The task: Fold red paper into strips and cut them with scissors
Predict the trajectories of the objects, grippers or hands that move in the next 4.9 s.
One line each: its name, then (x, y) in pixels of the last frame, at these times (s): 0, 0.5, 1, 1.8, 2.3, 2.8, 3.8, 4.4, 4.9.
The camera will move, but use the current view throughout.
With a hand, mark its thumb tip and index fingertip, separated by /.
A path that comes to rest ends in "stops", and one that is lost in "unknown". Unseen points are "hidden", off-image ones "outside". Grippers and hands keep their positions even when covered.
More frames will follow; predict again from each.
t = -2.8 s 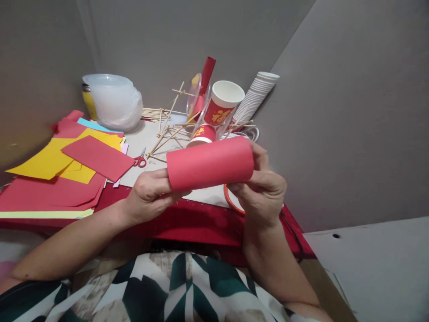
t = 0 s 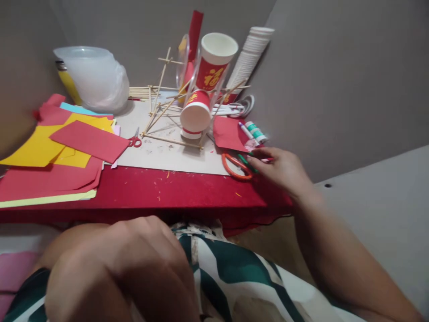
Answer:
long folded red paper sheet: (90, 141) (90, 141) (90, 141) (96, 136) (106, 117) (115, 131) (169, 176) (182, 182) (183, 181)
right hand: (249, 158)/(249, 154) (235, 166)/(242, 157) (233, 167)/(239, 166) (203, 185)/(200, 182) (182, 169)/(178, 160) (168, 173)/(167, 150) (207, 179)/(205, 188) (217, 169)/(212, 170) (216, 166)/(214, 170)

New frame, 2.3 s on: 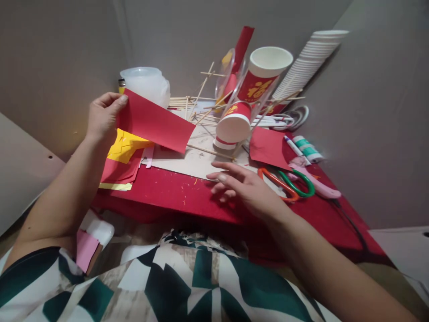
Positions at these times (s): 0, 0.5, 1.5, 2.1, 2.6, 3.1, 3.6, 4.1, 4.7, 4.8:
long folded red paper sheet: (156, 122) (164, 134) (202, 179) (214, 187) (215, 187) (214, 185) (214, 186) (213, 184) (203, 187) (203, 188)
left hand: (131, 98)/(123, 100) (116, 100)/(111, 101) (173, 167)/(169, 161) (184, 174)/(181, 173) (187, 171)/(184, 179) (187, 171)/(182, 185) (185, 170)/(175, 190) unknown
right hand: (214, 175)/(210, 166) (201, 177)/(200, 155) (241, 189)/(237, 199) (253, 182)/(247, 182) (253, 178)/(250, 183) (254, 176)/(265, 162) (250, 176)/(245, 180) (249, 174)/(247, 184) (234, 175)/(232, 181) (231, 175)/(229, 182)

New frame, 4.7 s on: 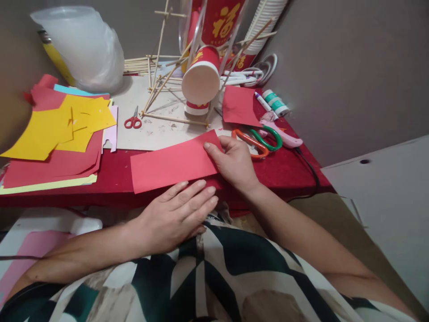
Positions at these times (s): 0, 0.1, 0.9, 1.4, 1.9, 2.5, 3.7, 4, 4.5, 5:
long folded red paper sheet: (176, 164) (175, 165) (175, 165) (175, 164) (173, 165) (184, 156) (206, 168) (209, 169) (210, 173) (206, 161)
left hand: (199, 224)/(214, 200) (202, 223)/(210, 192) (200, 215)/(201, 184) (151, 195)/(147, 173) (156, 164)/(145, 147) (152, 154)/(148, 158) (197, 168)/(192, 179) (202, 173)/(197, 184) (197, 168)/(192, 185) (192, 160)/(180, 181)
right hand: (205, 144)/(204, 151) (202, 145)/(201, 152) (204, 193)/(198, 174) (214, 196)/(209, 171) (214, 183)/(210, 169) (250, 163)/(236, 164) (246, 152)/(228, 166) (246, 142)/(243, 168) (250, 137)/(250, 168) (233, 147)/(237, 173)

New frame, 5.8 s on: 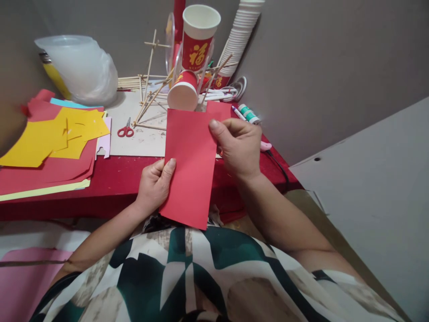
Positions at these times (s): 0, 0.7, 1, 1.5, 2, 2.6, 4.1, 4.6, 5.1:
long folded red paper sheet: (190, 167) (188, 166) (186, 164) (185, 161) (185, 162) (183, 162) (174, 176) (165, 169) (166, 171)
left hand: (178, 161)/(165, 183) (175, 160)/(173, 179) (173, 158)/(172, 176) (171, 154)/(173, 170) (173, 155)/(173, 172) (175, 156)/(175, 174) (161, 164)/(148, 177) (182, 192)/(178, 167) (192, 202)/(194, 169)
right hand: (209, 116)/(217, 141) (204, 149)/(218, 177) (199, 163)/(210, 190) (190, 189)/(202, 214) (206, 165)/(204, 188) (194, 157)/(198, 173) (186, 140)/(200, 153) (188, 146)/(200, 158) (189, 149)/(199, 161)

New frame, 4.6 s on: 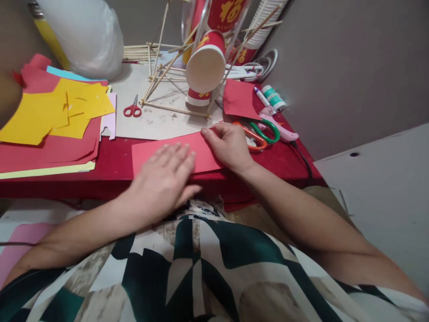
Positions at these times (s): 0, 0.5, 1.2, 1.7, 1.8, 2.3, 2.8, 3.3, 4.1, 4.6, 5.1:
long folded red paper sheet: (177, 154) (177, 156) (176, 158) (178, 157) (178, 157) (178, 157) (178, 157) (180, 164) (179, 130) (156, 137) (153, 120)
left hand: (195, 180)/(191, 152) (202, 192)/(208, 156) (201, 191)/(214, 169) (201, 191)/(213, 168) (202, 190)/(214, 168) (175, 187)/(183, 169) (136, 185)/(143, 166) (144, 188)/(154, 173) (124, 74)/(117, 99) (126, 98)/(116, 111) (117, 86)/(107, 107)
right hand: (203, 130)/(217, 143) (203, 133)/(214, 147) (205, 135)/(214, 145) (215, 188)/(212, 166) (214, 187)/(211, 165) (215, 188)/(210, 168) (214, 188)/(209, 170) (217, 187)/(213, 173) (220, 115)/(219, 118) (178, 126)/(181, 127) (179, 115)/(181, 120)

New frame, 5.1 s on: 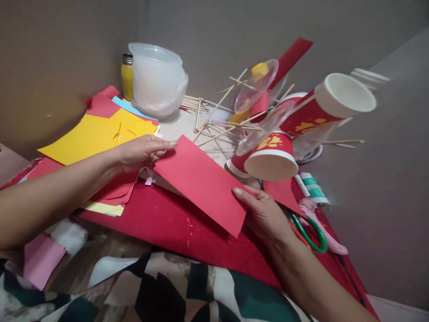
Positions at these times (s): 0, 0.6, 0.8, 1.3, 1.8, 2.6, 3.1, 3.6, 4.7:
long folded red paper sheet: (202, 183) (232, 205) (209, 183) (192, 208) (203, 205) (212, 206) (223, 199) (204, 200) (239, 240)
left hand: (182, 145)/(162, 156) (196, 149)/(194, 149) (189, 147)/(178, 146) (218, 173)/(207, 161) unknown
right hand: (231, 189)/(226, 187) (235, 195)/(229, 209) (239, 191)/(221, 207) (236, 201)/(220, 208) (233, 194)/(229, 206) (236, 196)/(236, 210) (241, 202)/(239, 214) (247, 223)/(246, 228) (266, 223)/(261, 214)

